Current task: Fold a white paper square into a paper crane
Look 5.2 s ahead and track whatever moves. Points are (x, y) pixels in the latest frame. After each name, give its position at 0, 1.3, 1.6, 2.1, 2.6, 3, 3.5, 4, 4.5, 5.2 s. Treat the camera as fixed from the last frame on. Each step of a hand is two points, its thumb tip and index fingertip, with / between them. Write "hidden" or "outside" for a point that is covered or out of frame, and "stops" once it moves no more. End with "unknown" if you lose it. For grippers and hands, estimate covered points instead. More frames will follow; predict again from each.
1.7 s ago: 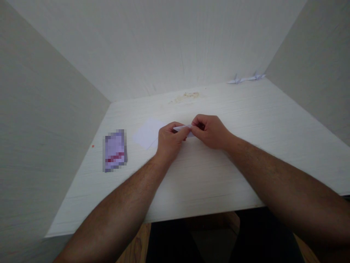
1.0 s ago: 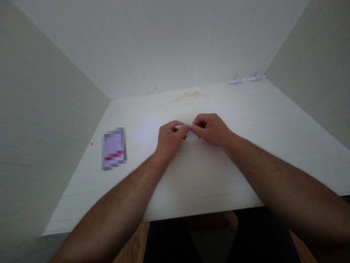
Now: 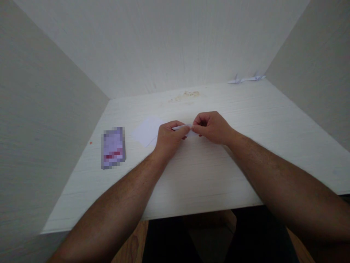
partly folded white paper crane: (188, 130) (188, 128) (189, 129) (189, 128) (191, 128) (187, 122) (189, 129) stops
left hand: (190, 127)/(187, 131) (191, 127)/(189, 129) (191, 126)/(191, 129) (183, 115)/(188, 127) (191, 126)/(189, 116) (190, 124)/(185, 124) (192, 127)/(190, 132) (189, 127)/(191, 131) stops
right hand: (192, 128)/(196, 131) (190, 128)/(197, 130) (192, 128)/(198, 130) (194, 125)/(197, 126) (194, 123)/(191, 122) (191, 124)/(193, 125) (191, 126)/(193, 127) (193, 126)/(192, 127) (194, 127)/(193, 132) (195, 127)/(193, 134)

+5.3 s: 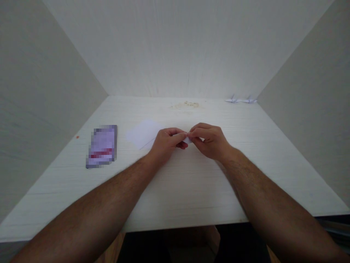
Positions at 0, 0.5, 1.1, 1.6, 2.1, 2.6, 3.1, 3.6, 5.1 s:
right hand: (192, 138)/(189, 142) (188, 135)/(189, 134) (186, 136)/(188, 135) (187, 136)/(189, 135) stops

